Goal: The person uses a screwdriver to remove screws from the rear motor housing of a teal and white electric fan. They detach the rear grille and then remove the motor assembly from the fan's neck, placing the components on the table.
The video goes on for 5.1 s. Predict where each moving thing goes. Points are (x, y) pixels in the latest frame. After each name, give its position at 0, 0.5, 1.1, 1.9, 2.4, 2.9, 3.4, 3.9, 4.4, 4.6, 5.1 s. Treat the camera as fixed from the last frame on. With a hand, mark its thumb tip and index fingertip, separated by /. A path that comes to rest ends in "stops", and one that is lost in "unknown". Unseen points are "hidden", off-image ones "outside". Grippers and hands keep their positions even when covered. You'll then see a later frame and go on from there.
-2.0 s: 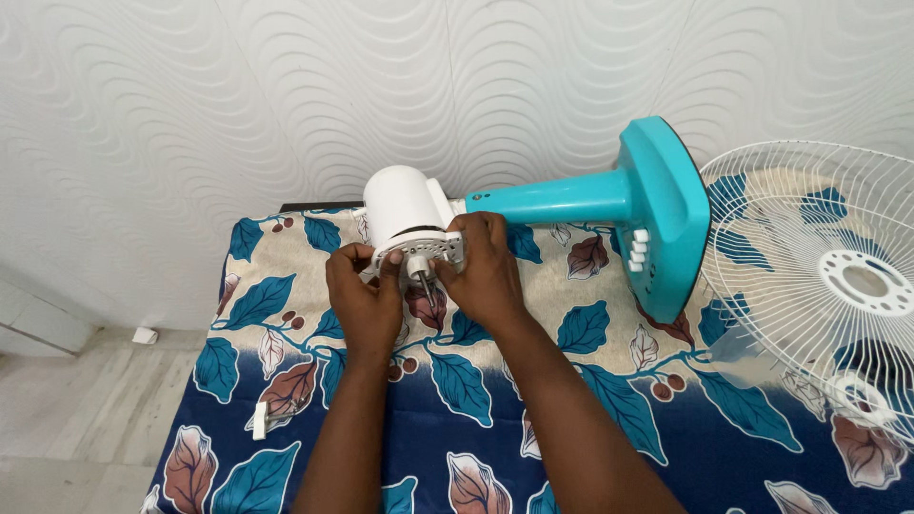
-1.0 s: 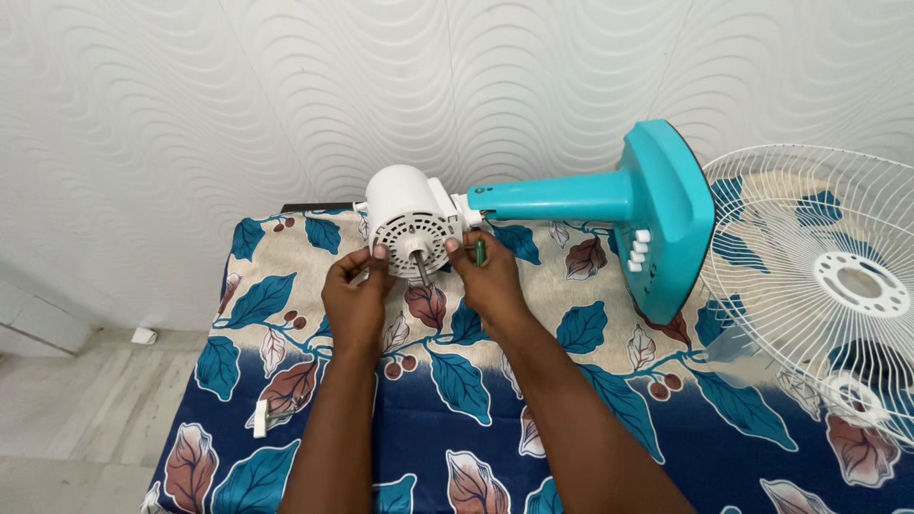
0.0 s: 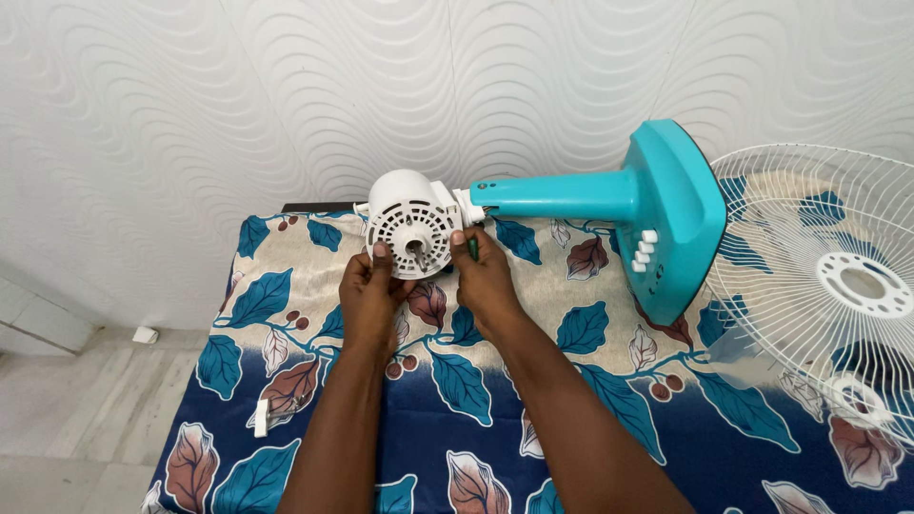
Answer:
round white vented motor cover: (414, 238) (412, 242) (415, 244) (422, 257) (419, 256) (423, 270) (429, 274) (431, 274) (430, 286) (427, 277) (434, 278)
green screwdriver: (473, 247) (471, 250) (474, 251) (478, 256) (479, 259) (486, 266) (490, 270) (492, 272) (492, 273) (494, 265) (498, 259)
left hand: (379, 245)/(389, 264) (395, 251)/(382, 262) (399, 253)/(382, 260) (402, 259)/(382, 258) (363, 245)/(385, 243) (367, 246)/(385, 246) (376, 247)/(381, 245) (376, 244)/(376, 246) (379, 249)/(375, 247) (353, 243)/(368, 251) (399, 254)/(412, 250)
right hand: (455, 231)/(450, 251) (451, 235)/(446, 253) (452, 239)/(450, 251) (454, 249)/(453, 256) (453, 254)/(454, 262) (457, 269)/(463, 276) (464, 273)/(468, 279) (462, 282)/(464, 274) (461, 288)/(473, 291) (465, 279)/(482, 284) (467, 261)/(472, 268)

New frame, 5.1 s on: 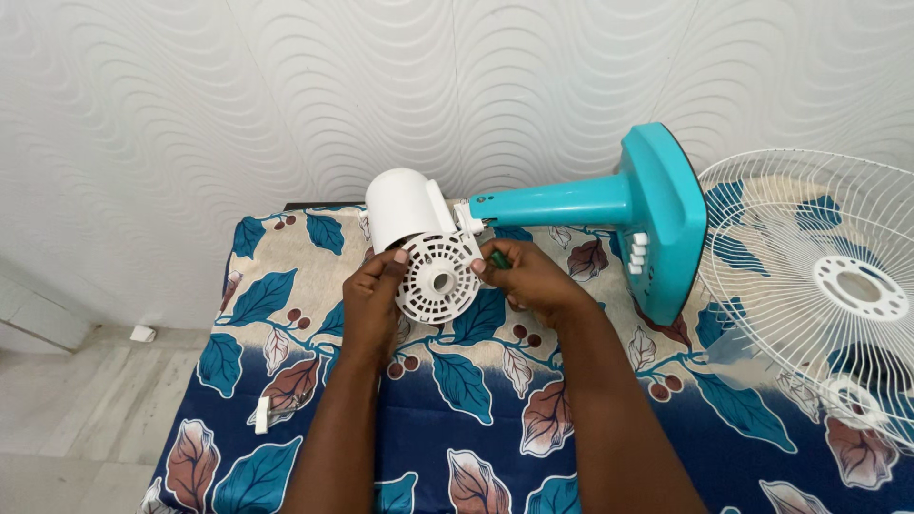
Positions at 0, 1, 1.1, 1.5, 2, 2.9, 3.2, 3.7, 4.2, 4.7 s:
round white vented motor cover: (436, 280) (438, 276) (438, 274) (440, 275) (442, 270) (417, 303) (419, 306) (418, 312) (430, 303) (437, 312)
green screwdriver: (500, 261) (501, 253) (501, 253) (502, 252) (504, 249) (477, 265) (476, 267) (472, 272) (491, 292) (496, 328)
left hand: (401, 256)/(414, 253) (425, 268)/(430, 259) (425, 266)/(430, 253) (428, 270)/(429, 259) (425, 268)/(423, 260) (357, 337)/(354, 330) (305, 384)/(304, 376) (307, 381)/(301, 376) (375, 284)/(378, 286) (392, 282)/(403, 295)
right hand: (469, 263)/(474, 270) (470, 252)/(473, 260) (471, 252)/(474, 261) (472, 253)/(476, 260) (475, 246)/(478, 254) (446, 270)/(448, 280) (445, 274)/(450, 283) (445, 280)/(448, 287) (454, 264)/(457, 274) (451, 255)/(461, 297)

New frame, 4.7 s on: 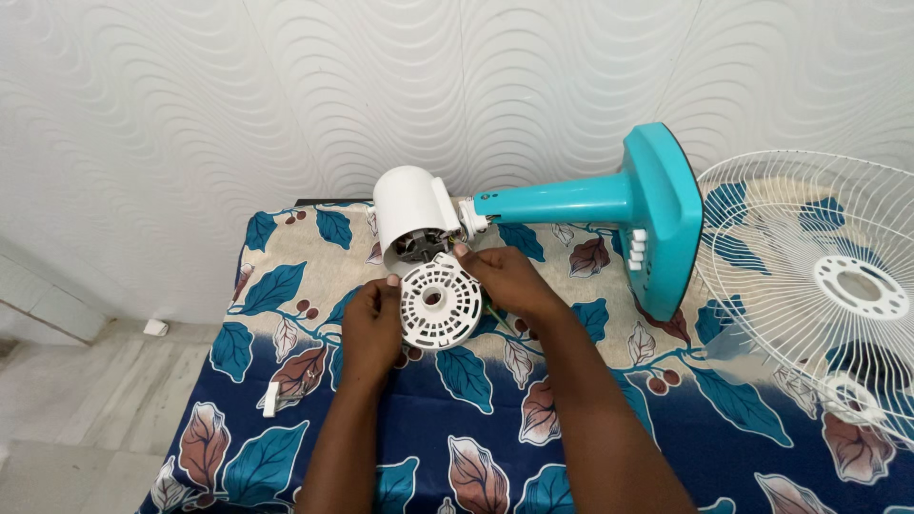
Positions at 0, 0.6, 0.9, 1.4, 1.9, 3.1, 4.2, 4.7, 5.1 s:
round white vented motor cover: (438, 303) (453, 302) (467, 283) (471, 282) stops
green screwdriver: (496, 318) (504, 338) (471, 339) (465, 352) (469, 373) stops
left hand: (395, 272)/(406, 286) (398, 283)/(415, 293) (449, 319)/(433, 297) (470, 334)/(448, 333) (471, 322)/(452, 326) (470, 321)/(456, 321) (465, 317)/(452, 320) stops
right hand: (453, 247)/(462, 289) (463, 257)/(465, 284) (485, 240)/(476, 263) (490, 238)/(481, 261) (489, 243)/(483, 269) (495, 242)/(484, 265) (495, 245)/(485, 267) (497, 248)/(491, 268) (514, 254)/(505, 272)

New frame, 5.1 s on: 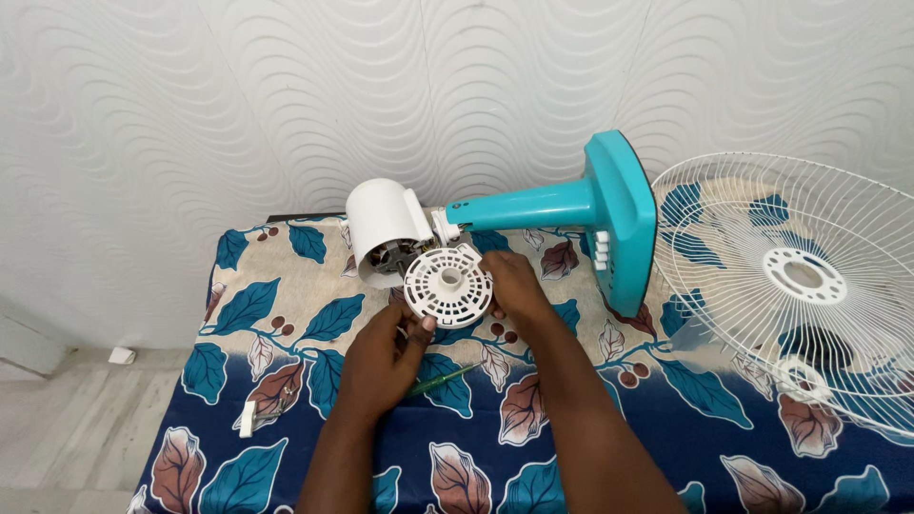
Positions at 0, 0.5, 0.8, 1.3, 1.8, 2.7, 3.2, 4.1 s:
round white vented motor cover: (447, 286) (500, 297) (541, 317) (658, 330) (725, 306) (753, 322) (774, 302) (761, 300)
left hand: (433, 321)/(418, 327) (457, 305)/(462, 309) (490, 294)/(502, 313) (605, 312)/(606, 333) (660, 310)/(662, 329) (673, 314)/(666, 335) (630, 301)/(629, 320) (447, 234)/(448, 248)
right hand: (482, 259)/(475, 277) (554, 308)/(540, 322) (598, 354)/(586, 370) (740, 356)/(714, 358) (780, 347)/(740, 352) (748, 319)/(715, 338) (749, 309)/(742, 297) (458, 412)/(453, 375)

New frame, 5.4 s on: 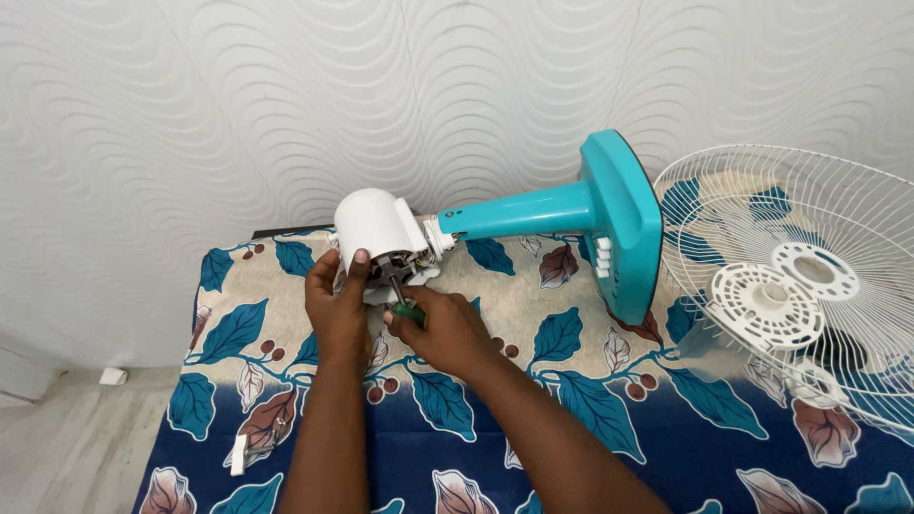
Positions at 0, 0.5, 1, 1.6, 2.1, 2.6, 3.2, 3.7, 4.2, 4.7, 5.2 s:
green screwdriver: (408, 311) (437, 289) (443, 283) (480, 252) (491, 242) (483, 246) (471, 245) (476, 245) stops
left hand: (361, 256)/(339, 253) (337, 253)/(344, 257) (363, 259)/(346, 252) (365, 258)/(339, 250) (364, 258)/(339, 247) (358, 257)/(327, 255) (362, 254)/(324, 259) (358, 255)/(352, 252) (351, 253)/(313, 250) (352, 254)/(304, 247) (352, 251)/(299, 268)
right hand: (389, 319)/(401, 300) (402, 303)/(402, 299) (414, 293)/(416, 310) (455, 255)/(452, 261) (458, 244)/(465, 246) (440, 248)/(458, 241) (435, 239)/(438, 245) (444, 235)/(439, 246) (446, 234)/(443, 240) (448, 235)/(447, 235) (451, 230)/(448, 231)

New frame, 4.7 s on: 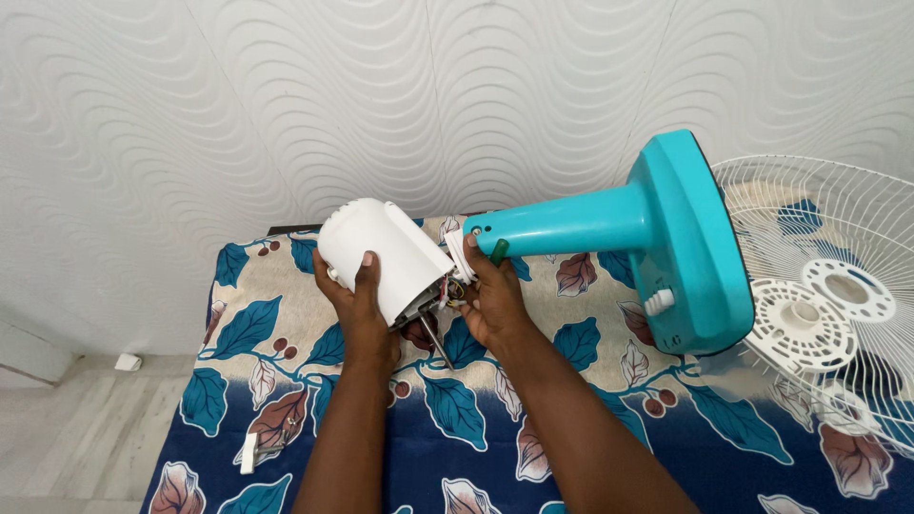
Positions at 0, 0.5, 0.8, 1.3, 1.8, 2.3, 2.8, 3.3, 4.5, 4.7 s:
left hand: (371, 255)/(321, 245) (371, 253)/(316, 267) (369, 252)/(326, 271) (350, 256)/(329, 261) (297, 273)/(367, 250) (294, 274)/(351, 239) (298, 267)/(347, 237) (306, 275)/(359, 239) (346, 253)/(343, 245) (342, 252)/(338, 242)

